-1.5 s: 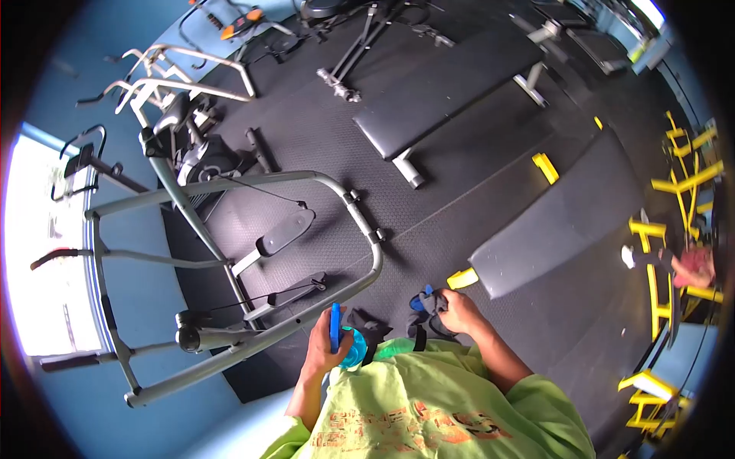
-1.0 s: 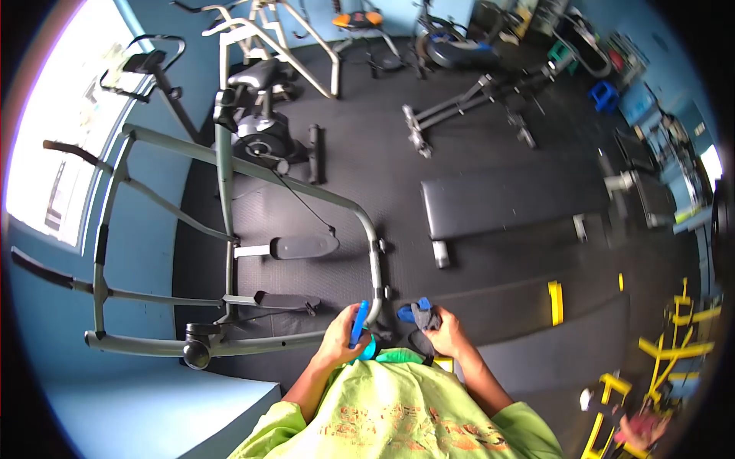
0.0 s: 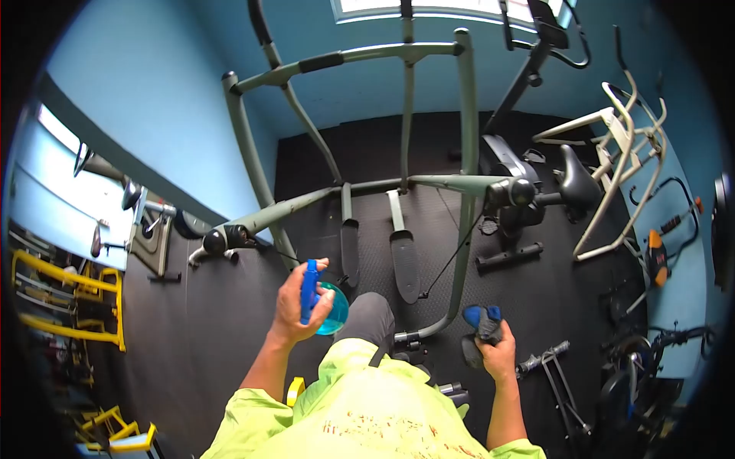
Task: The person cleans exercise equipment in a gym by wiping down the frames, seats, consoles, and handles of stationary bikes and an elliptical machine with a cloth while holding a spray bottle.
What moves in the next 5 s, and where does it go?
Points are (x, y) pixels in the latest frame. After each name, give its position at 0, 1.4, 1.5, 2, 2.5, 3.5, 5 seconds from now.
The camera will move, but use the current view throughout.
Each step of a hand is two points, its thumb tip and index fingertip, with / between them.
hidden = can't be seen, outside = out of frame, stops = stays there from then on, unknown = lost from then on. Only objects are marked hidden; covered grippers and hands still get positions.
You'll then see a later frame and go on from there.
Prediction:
blue spray bottle: (323, 304) (248, 144) (255, 149) (274, 145) (285, 174) (309, 188) (317, 195)
gray and blue cleaning cloth: (482, 326) (272, 205) (284, 196) (258, 225) (290, 204) (306, 194) (327, 197)
left hand: (329, 296)/(320, 265) (243, 141)/(231, 129) (251, 147)/(240, 135) (270, 139)/(259, 127) (282, 161)/(273, 154) (304, 181)/(291, 184) (316, 192)/(299, 192)
right hand: (475, 340)/(483, 323) (272, 217)/(274, 205) (280, 205)/(286, 199) (271, 239)/(258, 217) (291, 215)/(293, 202) (306, 200)/(308, 197) (333, 190)/(323, 190)

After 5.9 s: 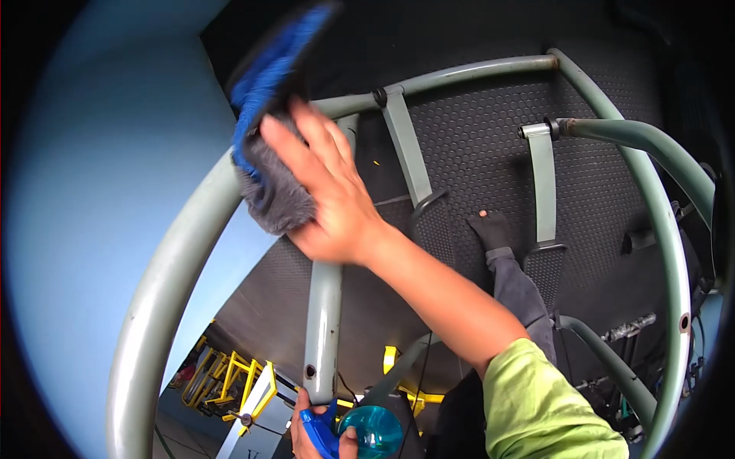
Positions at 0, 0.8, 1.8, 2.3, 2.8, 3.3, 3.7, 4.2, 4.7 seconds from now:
blue spray bottle: (358, 433) (360, 435) outside hidden hidden hidden hidden hidden hidden
right hand: (294, 190)/(299, 117) (220, 219)/(212, 137) unknown

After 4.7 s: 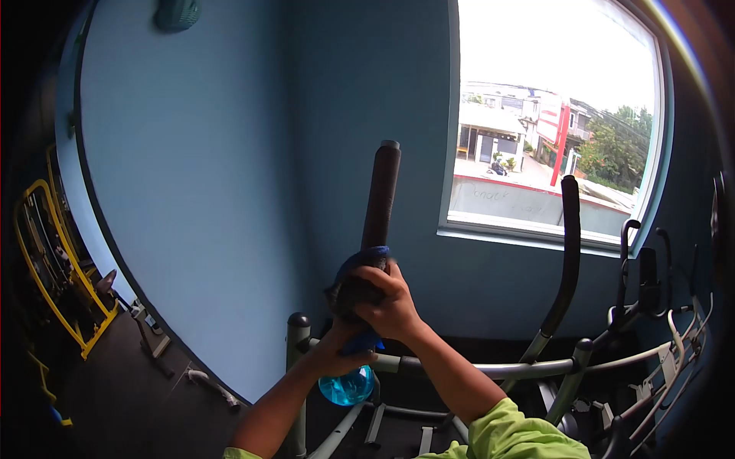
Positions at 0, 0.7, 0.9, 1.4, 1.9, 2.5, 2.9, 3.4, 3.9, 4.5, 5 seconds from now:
blue spray bottle: (349, 376) (372, 379) (372, 379) (374, 379) (389, 384) (482, 394) (493, 398) (452, 427) (400, 441) (361, 424) (353, 431)
gray and blue cleaning cloth: (357, 287) (359, 235) (372, 170) (389, 144) (547, 274) (564, 268) (540, 344) (526, 367) (435, 362) (422, 371) (560, 347)
left hand: (373, 363)/(377, 334) (387, 365)/(390, 346) (387, 364)/(390, 344) (388, 365)/(391, 345) (396, 371)/(397, 349) (493, 390)/(506, 369) (503, 396)/(521, 374) (469, 421)/(489, 401) (419, 430)/(433, 410) (372, 414)/(370, 388) (371, 426)/(367, 397)
right hand: (355, 292)/(356, 261) (360, 215)/(363, 191) (374, 142)/(373, 130) (406, 136)/(406, 118) (550, 275)/(563, 250) (553, 280)/(580, 259) (533, 357)/(544, 349) (526, 378)/(538, 358) (433, 380)/(449, 355) (388, 383)/(386, 363) (540, 344)/(550, 327)

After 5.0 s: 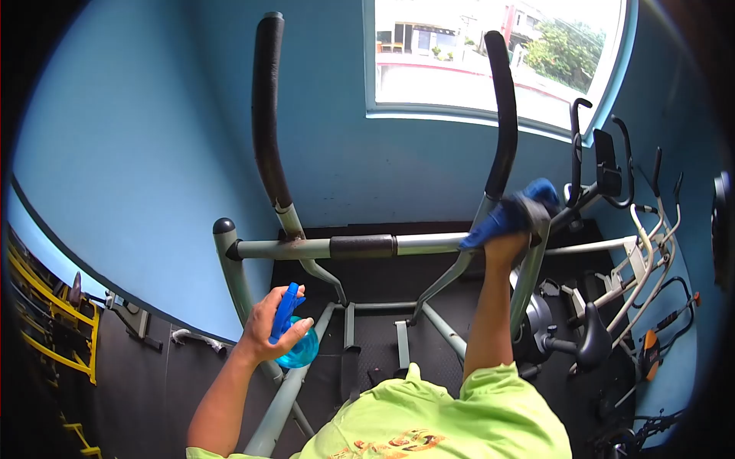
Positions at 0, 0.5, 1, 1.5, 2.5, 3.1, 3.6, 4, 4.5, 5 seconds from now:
blue spray bottle: (293, 335) (336, 361) outside outside (385, 402) (395, 369) (386, 377) (393, 391) (389, 399) (392, 401)
gray and blue cleaning cloth: (512, 216) (477, 245) (471, 399) (459, 408) (452, 263) (431, 286) (423, 284) (418, 313) (397, 328) (396, 325)
left hand: (310, 325)/(299, 292) (355, 353)/(352, 321) outside/(354, 452) outside (392, 402)/(388, 383) (400, 370)/(396, 358) (391, 378)/(386, 367) (398, 391)/(392, 382) (394, 399)/(388, 390) (396, 401)/(391, 394)
right hand: (488, 211)/(497, 192) (474, 262)/(475, 254) (526, 383)/(497, 364) (496, 391)/(477, 382) (452, 248)/(470, 243) (434, 270)/(440, 270) (423, 275)/(430, 277) (409, 313)/(412, 317) (386, 341)/(392, 328) (389, 329)/(392, 319)

